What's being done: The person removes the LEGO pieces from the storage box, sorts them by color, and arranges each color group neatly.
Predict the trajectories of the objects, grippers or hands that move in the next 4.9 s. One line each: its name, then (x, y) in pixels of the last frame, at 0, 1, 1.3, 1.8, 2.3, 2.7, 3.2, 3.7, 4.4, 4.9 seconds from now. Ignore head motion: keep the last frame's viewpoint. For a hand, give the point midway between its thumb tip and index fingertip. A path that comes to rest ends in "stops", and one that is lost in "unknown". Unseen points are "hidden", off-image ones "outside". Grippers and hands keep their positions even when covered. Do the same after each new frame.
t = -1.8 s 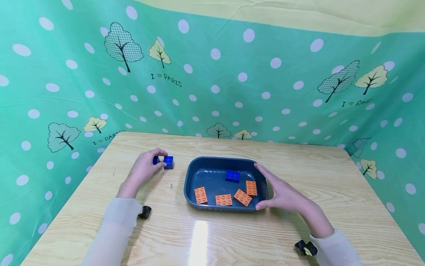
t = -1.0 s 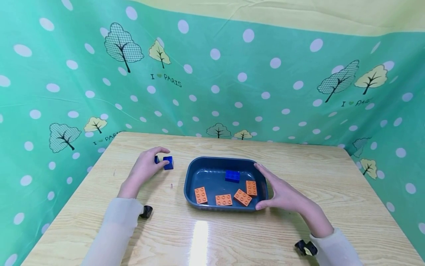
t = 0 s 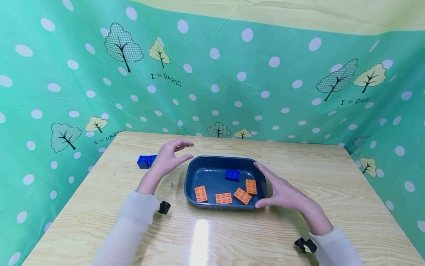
blue LEGO brick: (232, 175) (232, 175) (232, 175) (232, 175) (232, 175) (234, 179) (237, 179) (237, 176) (230, 159) (210, 151)
left hand: (190, 151) (223, 172) (227, 174) (230, 177) (229, 180) (229, 179) (230, 178) (232, 173) (222, 157) (200, 149)

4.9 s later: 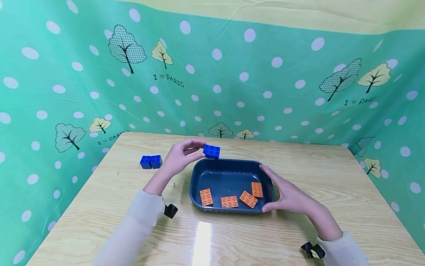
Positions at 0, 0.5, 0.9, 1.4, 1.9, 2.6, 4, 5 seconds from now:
blue LEGO brick: (212, 151) (188, 144) (164, 140) (141, 142) (132, 153) (133, 162) stops
left hand: (203, 149) (177, 142) (153, 138) (129, 140) (120, 150) (122, 158) (115, 151) (156, 137)

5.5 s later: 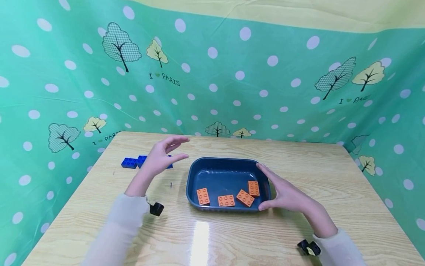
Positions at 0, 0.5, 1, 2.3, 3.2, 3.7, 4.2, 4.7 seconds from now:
orange LEGO brick: (245, 197) (245, 197) (245, 197) (246, 198) (247, 190) (244, 181) (231, 170) (213, 163)
left hand: (185, 147) (216, 164) (233, 183) (241, 194) (241, 184) (236, 175) (222, 166) (204, 159)

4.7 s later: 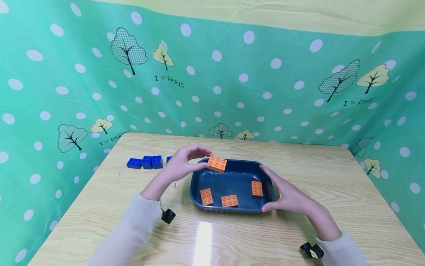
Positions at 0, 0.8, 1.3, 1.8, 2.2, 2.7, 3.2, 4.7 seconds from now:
orange LEGO brick: (217, 164) (177, 159) (151, 158) (132, 160) (129, 167) (130, 173) stops
left hand: (208, 159) (165, 155) (138, 155) (119, 160) (115, 164) (116, 170) (118, 170) (156, 149)

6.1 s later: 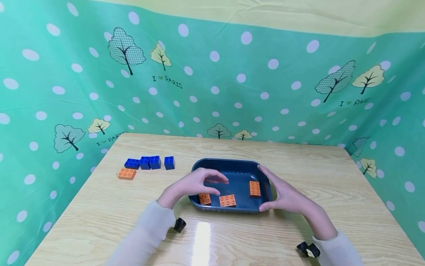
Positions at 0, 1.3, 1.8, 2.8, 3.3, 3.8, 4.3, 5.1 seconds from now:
orange LEGO brick: (228, 200) (232, 201) (234, 195) (217, 176) (204, 169) (190, 166) (171, 164) (145, 167)
left hand: (222, 189) (227, 200) (227, 194) (208, 176) (195, 171) (180, 167) (161, 165) (134, 169)

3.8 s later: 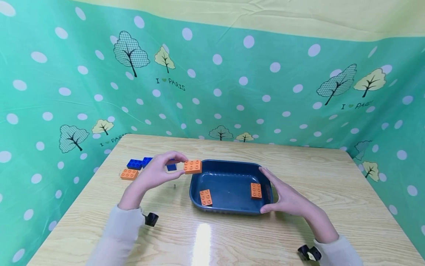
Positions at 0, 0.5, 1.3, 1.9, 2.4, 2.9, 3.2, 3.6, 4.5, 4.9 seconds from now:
orange LEGO brick: (193, 167) (174, 165) (147, 168) (146, 172) (147, 175) stops
left hand: (183, 167) (164, 166) (137, 169) (135, 173) (136, 176) (135, 175) (135, 174) (138, 170) (159, 160) (172, 159)

